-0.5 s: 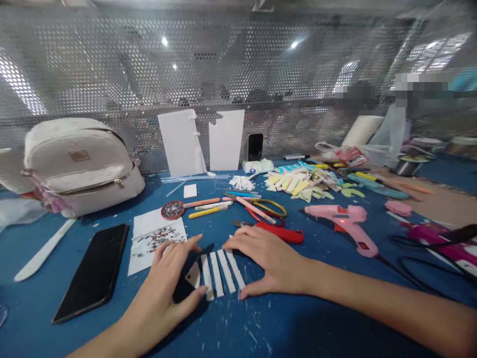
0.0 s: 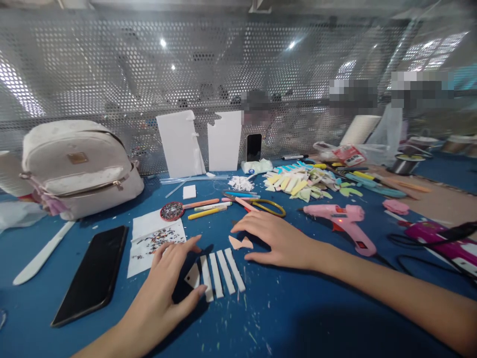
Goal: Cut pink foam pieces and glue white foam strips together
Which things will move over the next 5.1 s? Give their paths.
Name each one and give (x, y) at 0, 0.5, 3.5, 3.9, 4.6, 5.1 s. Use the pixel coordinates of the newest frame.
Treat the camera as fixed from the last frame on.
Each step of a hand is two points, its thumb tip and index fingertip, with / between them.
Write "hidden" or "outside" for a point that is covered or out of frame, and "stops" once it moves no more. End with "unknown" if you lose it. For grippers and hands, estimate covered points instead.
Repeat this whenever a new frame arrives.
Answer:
foam fish tail piece: (240, 243) (242, 242) (247, 265) stops
right hand: (243, 260)/(233, 235) (247, 251)/(236, 241) (255, 277)/(237, 253) (251, 280)/(237, 251) (251, 276)/(235, 248) (249, 280)/(235, 250)

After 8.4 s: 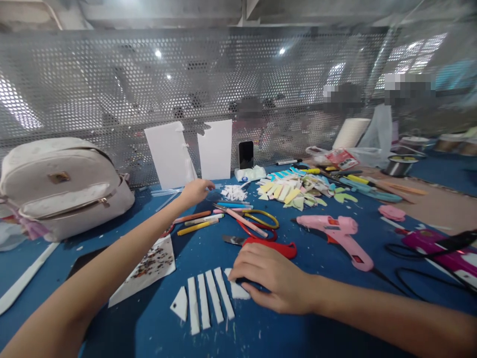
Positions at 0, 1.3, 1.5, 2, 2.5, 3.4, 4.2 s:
clear nylon thread: (213, 189) (213, 184) (214, 184) (213, 185) (211, 183) (201, 171) (193, 172)
left hand: (216, 189)/(216, 185) (210, 181)/(209, 177) (207, 180)/(207, 176) (209, 185)/(208, 181) (212, 185)/(211, 181) (208, 190)/(206, 186) (194, 175)/(193, 170)
right hand: (242, 282)/(230, 281) (223, 198)/(223, 192) (224, 199)/(225, 193) unknown

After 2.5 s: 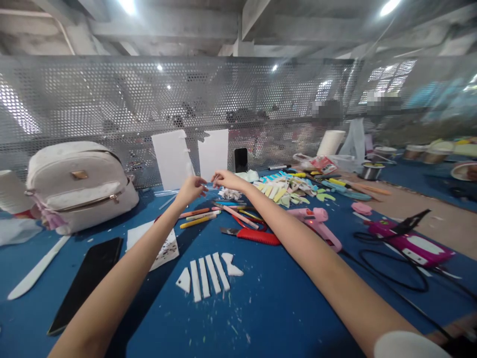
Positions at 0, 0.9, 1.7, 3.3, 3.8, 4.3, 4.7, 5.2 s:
clear nylon thread: (210, 183) (202, 172) (195, 172) (208, 163) (217, 161) (219, 160) (217, 148) (222, 130)
left hand: (211, 185)/(210, 182) (208, 190)/(205, 187) (196, 176)/(195, 172) (181, 166)/(181, 164) (172, 165)/(174, 165) (158, 160)/(160, 160) (187, 170)/(188, 168) (190, 166)/(191, 162)

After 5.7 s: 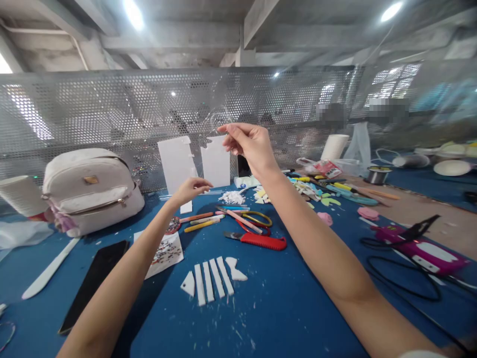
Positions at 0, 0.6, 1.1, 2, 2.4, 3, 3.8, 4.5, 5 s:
clear nylon thread: (219, 125) (222, 141) (203, 146) (251, 115) (276, 105) (289, 101) (232, 145) (236, 142) (236, 143)
left hand: (210, 184)/(211, 181) (183, 153)/(184, 151) (201, 163)/(198, 162) (184, 167)/(183, 166) (176, 169)/(174, 167) (178, 174)/(176, 169) (174, 167)/(169, 155) (164, 159)/(158, 150) unknown
right hand: (225, 121)/(218, 131) (225, 135)/(221, 144) (209, 152)/(204, 158) (248, 117)/(244, 123) (272, 109)/(266, 114) (285, 107)/(276, 109) (232, 145)/(231, 150) (237, 139)/(234, 146) (238, 139)/(235, 146)

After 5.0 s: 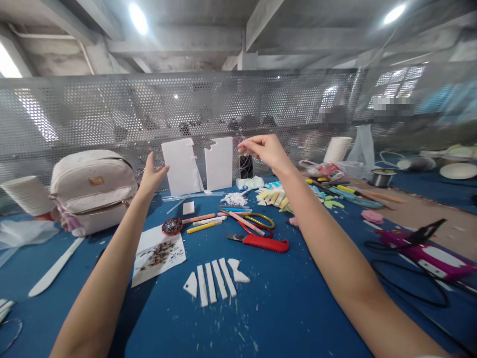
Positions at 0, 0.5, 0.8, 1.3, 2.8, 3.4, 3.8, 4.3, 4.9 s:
clear nylon thread: (239, 145) (237, 147) (225, 153) (215, 159) (196, 159) (199, 156) (207, 152) (212, 161) (227, 148)
right hand: (241, 142)/(238, 148) (238, 145)/(235, 151) (228, 149)/(225, 156) (216, 157)/(216, 167) (218, 169)/(218, 166) (211, 167)/(211, 163) (205, 157)/(206, 154) (208, 154)/(208, 152) (234, 133)/(224, 140)

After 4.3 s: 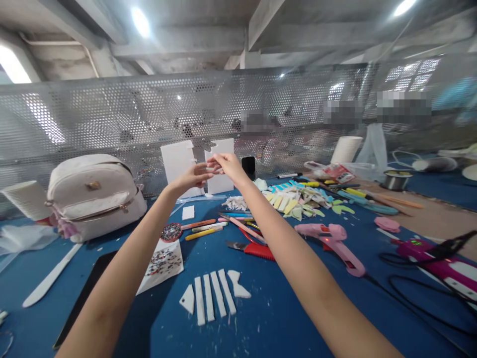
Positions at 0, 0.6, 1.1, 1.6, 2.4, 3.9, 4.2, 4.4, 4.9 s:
clear nylon thread: (211, 164) (226, 151) (211, 163) (223, 158) (219, 161) (206, 174) stops
left hand: (212, 170)/(214, 168) (206, 167)/(206, 165) (205, 166)/(205, 164) (209, 173)/(210, 170) (212, 175)/(213, 173) (205, 171)/(207, 170) (204, 171)/(206, 170) (203, 170)/(205, 169) (200, 170)/(201, 168)
right hand: (206, 157)/(207, 155) (233, 135)/(223, 142) (211, 153)/(211, 152) (227, 143)/(227, 144) (221, 145)/(220, 146) (208, 175)/(208, 175) (207, 174)/(209, 175) (207, 172)/(210, 176) (212, 171)/(211, 173)

